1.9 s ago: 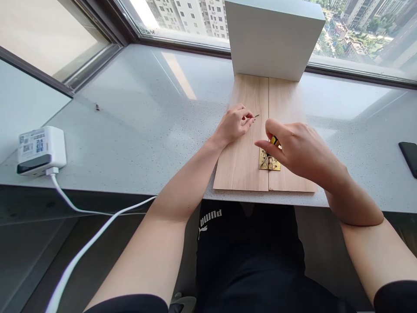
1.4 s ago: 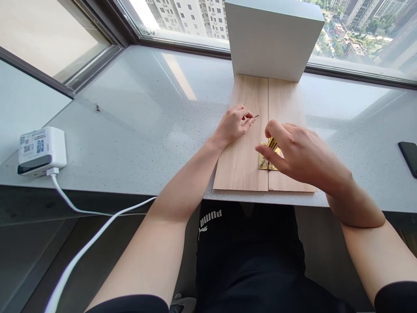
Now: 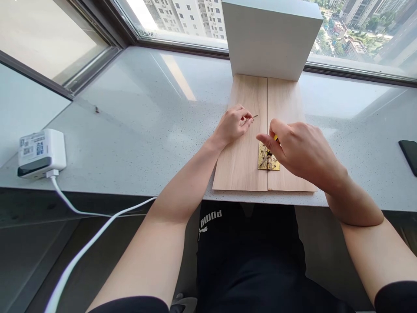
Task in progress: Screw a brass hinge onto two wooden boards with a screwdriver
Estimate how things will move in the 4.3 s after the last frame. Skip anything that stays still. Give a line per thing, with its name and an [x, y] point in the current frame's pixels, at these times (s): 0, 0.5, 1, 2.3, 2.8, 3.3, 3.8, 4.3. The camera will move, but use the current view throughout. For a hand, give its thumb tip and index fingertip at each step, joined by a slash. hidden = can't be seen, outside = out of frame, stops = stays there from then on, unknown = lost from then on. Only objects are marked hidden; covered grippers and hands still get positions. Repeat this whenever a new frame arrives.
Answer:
yellow and black screwdriver: [273, 143] [274, 151] stops
right hand: [261, 138]/[272, 144] [269, 150]/[269, 149] [271, 155]/[270, 155] [264, 143]/[276, 146] [267, 148]/[273, 147] [266, 149]/[272, 147] [271, 154]/[270, 155] [273, 151]/[271, 152]

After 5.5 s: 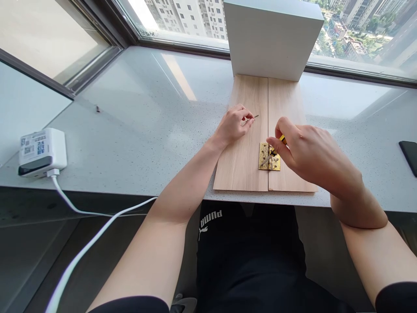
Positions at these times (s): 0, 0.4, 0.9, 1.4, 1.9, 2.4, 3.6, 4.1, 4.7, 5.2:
yellow and black screwdriver: [277, 147] [279, 149] [280, 145] [282, 149] [282, 154] [280, 155] [273, 148] [274, 151] [284, 146] [278, 147]
left hand: [251, 120]/[253, 122] [250, 120]/[253, 122] [250, 120]/[253, 122] [257, 139]/[261, 140] [262, 170]/[258, 167] [262, 166]/[258, 167] [259, 167]/[256, 161] [256, 139]/[254, 142] [257, 163]/[258, 161] [261, 166]/[255, 165]
right hand: [271, 142]/[276, 143] [267, 149]/[276, 148] [270, 144]/[278, 141] [268, 150]/[274, 145] [270, 153]/[275, 148] [271, 155]/[275, 153] [271, 154]/[273, 152] [268, 155]/[267, 147] [267, 144]/[281, 144] [270, 149]/[274, 147]

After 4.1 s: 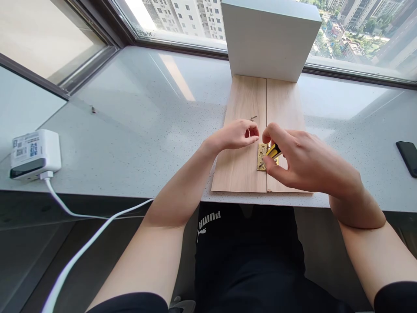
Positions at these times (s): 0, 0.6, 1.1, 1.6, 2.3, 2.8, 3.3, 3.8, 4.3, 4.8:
yellow and black screwdriver: [272, 152] [282, 147] [276, 148] [284, 140] [291, 131] [299, 130] [298, 128] [303, 126] [292, 123] [289, 124]
small metal screw: [261, 165] [260, 164] hidden hidden hidden [247, 122] stops
left hand: [255, 140]/[252, 143] [255, 164]/[257, 162] [260, 167]/[253, 166] [264, 171]/[257, 165] [271, 163]/[251, 157] [246, 116]/[243, 118] [242, 117]/[247, 115] [245, 119]/[246, 119] stops
right hand: [267, 156]/[265, 148] [266, 146]/[279, 145] [268, 151]/[273, 149] [278, 140]/[276, 141] [283, 125]/[288, 125] [287, 123]/[300, 122] [291, 123]/[291, 122] [296, 121]/[296, 117] [287, 121]/[287, 117] [285, 122]/[286, 118]

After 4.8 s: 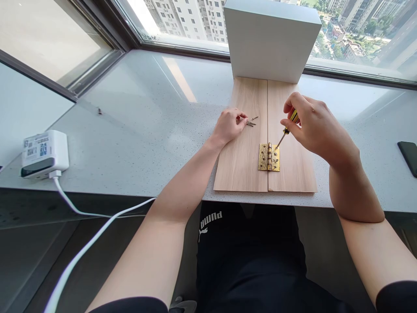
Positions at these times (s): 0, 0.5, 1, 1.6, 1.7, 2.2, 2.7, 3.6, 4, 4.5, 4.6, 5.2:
yellow and black screwdriver: [289, 124] [287, 128] [279, 139] [278, 142] [279, 141] [279, 140] [283, 131] [284, 126] [277, 144] [282, 129] [281, 130] [279, 141]
right hand: [285, 122]/[287, 118] [281, 122]/[289, 123] [283, 111]/[279, 132] [277, 108]/[291, 132] [285, 101]/[290, 128] [284, 99]/[282, 133] [270, 107]/[278, 128] [279, 120]/[285, 121] [273, 105]/[282, 136] [270, 100]/[278, 120] [269, 97]/[275, 118] [272, 116]/[289, 129]

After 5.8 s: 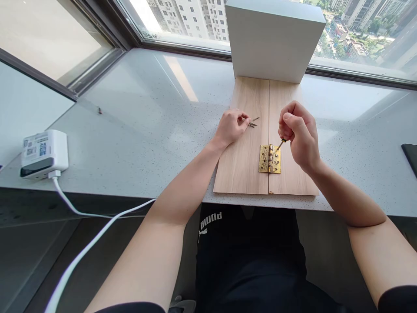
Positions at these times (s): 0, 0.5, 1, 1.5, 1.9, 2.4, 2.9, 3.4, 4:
yellow and black screwdriver: [283, 141] [284, 134] [285, 137] [288, 128] [289, 131] stops
right hand: [279, 112]/[285, 128] [274, 106]/[274, 117] [272, 111]/[278, 130] [274, 116]/[298, 122] [288, 127]/[285, 126] [289, 125]/[287, 123] [290, 122]/[290, 127] [290, 116]/[295, 128] [288, 125]/[289, 127]

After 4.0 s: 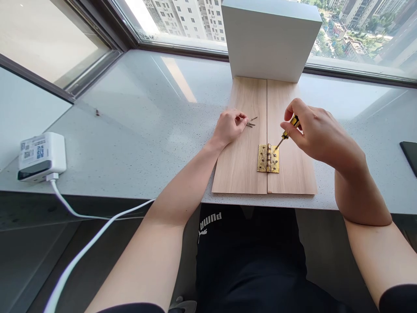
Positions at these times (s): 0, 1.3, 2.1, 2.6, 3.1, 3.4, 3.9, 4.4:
right hand: [285, 124]/[287, 126] [286, 127]/[291, 124] [288, 123]/[291, 125] [292, 120]/[291, 122] [293, 123]/[291, 123] [289, 116]/[297, 125] [291, 121]/[291, 120] [286, 128]/[288, 122]

